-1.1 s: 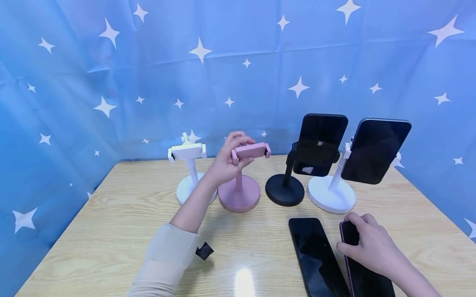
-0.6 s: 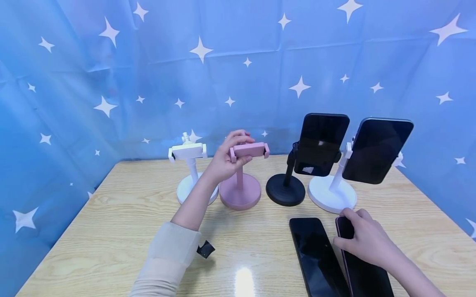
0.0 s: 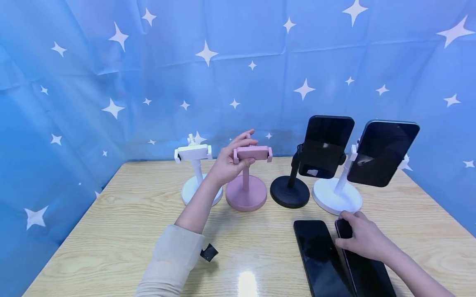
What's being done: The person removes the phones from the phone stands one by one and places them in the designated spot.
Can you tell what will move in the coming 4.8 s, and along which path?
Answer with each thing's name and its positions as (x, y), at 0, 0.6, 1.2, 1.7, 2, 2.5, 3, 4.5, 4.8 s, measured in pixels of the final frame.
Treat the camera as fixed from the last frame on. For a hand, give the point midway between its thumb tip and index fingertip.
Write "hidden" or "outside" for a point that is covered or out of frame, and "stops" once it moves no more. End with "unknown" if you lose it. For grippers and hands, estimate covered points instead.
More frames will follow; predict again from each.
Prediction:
black smartphone: (364, 264) (358, 261) (360, 263) (359, 264) (360, 265) (364, 266) (373, 269) stops
right hand: (343, 233) (337, 230) (336, 232) (336, 232) (337, 233) (337, 226) (335, 190) (347, 157) (347, 158)

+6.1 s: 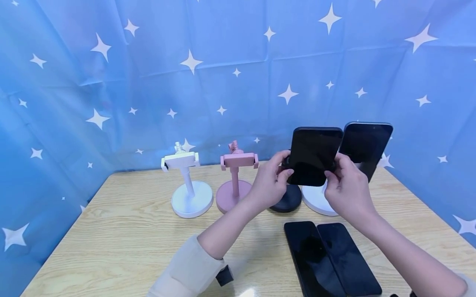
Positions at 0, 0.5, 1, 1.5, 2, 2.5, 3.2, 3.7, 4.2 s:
black phone stand: (287, 190) (286, 198) (279, 211) (269, 224) (261, 234) (261, 240) (261, 240) (257, 223) (255, 234)
black smartphone: (314, 156) (315, 159) (306, 170) (296, 181) (289, 193) (289, 201) (291, 204) (292, 204) hidden
left hand: (299, 161) (299, 168) (291, 181) (278, 195) (272, 206) (272, 213) (274, 217) (278, 203) (283, 216)
right hand: (334, 166) (335, 170) (329, 183) (318, 196) (311, 205) (311, 213) (312, 214) unknown

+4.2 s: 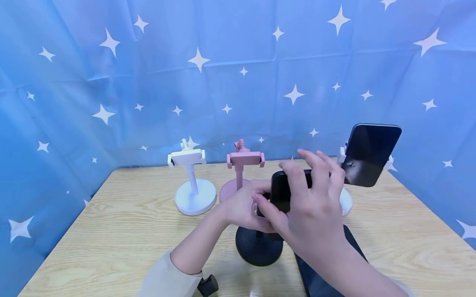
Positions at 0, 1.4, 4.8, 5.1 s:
black phone stand: (262, 233) (262, 233) (269, 218) (271, 218)
black smartphone: hidden (294, 204) (334, 232) (342, 235)
left hand: (290, 215) (277, 219) (294, 203) (299, 202)

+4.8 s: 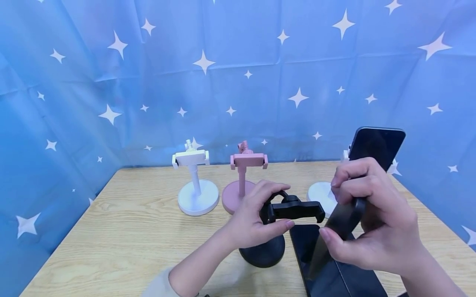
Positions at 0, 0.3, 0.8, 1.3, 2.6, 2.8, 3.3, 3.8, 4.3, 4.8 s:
black phone stand: (271, 219) (274, 219) (275, 219) (282, 208) (294, 180) (294, 181) (292, 179) (287, 179) stops
black smartphone: (337, 234) (345, 236) (372, 242) (392, 261) (398, 267) (397, 266) (393, 266) (390, 263) stops
left hand: (297, 205) (302, 204) (303, 208) (310, 192) (323, 162) (323, 162) (321, 158) (317, 156) stops
right hand: (346, 217) (348, 216) (354, 213) (365, 229) (370, 241) (369, 241) (367, 240) (362, 236) stops

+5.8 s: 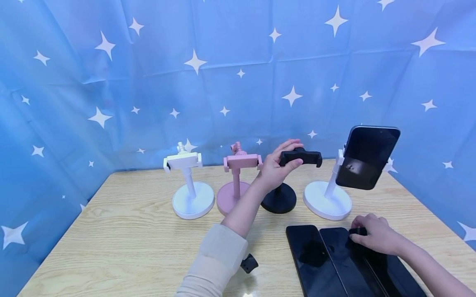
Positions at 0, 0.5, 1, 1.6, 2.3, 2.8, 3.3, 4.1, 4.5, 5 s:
black smartphone: (387, 264) (388, 266) (390, 265) (378, 258) stops
white phone stand: (332, 183) (332, 183) (332, 183) (332, 183) (338, 192) (338, 193) (333, 193) (340, 197) (337, 203) (295, 212)
blue-edged smartphone: (367, 158) (367, 158) (367, 158) (367, 158) (369, 157) (369, 159) (370, 160) (379, 160) (379, 170) (335, 178)
left hand: (308, 154) (307, 151) (291, 161) (335, 174) (352, 158) (351, 158) (350, 160) (356, 160) (353, 171) (310, 185)
right hand: (357, 233) (361, 233) (364, 228) (384, 196) (383, 162) (384, 166) (382, 171) (391, 165) (390, 174) (353, 188)

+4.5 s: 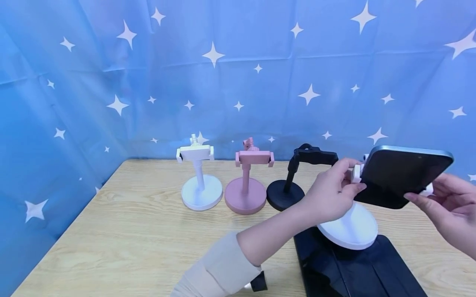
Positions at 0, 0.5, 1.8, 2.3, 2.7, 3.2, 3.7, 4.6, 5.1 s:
white phone stand: (351, 208) (306, 213) (261, 227) (260, 226) (257, 227) (254, 228) (253, 228) (258, 225) (259, 224)
blue-edged smartphone: (400, 177) (352, 182) (295, 213) (295, 214) (290, 215) (287, 214) (287, 212) (283, 233) hidden
left hand: (371, 176) (324, 187) (271, 219) (271, 214) (291, 218) (284, 216) (280, 223) (284, 220) (288, 215)
right hand: (412, 182) (370, 194) (307, 221) (313, 211) unknown

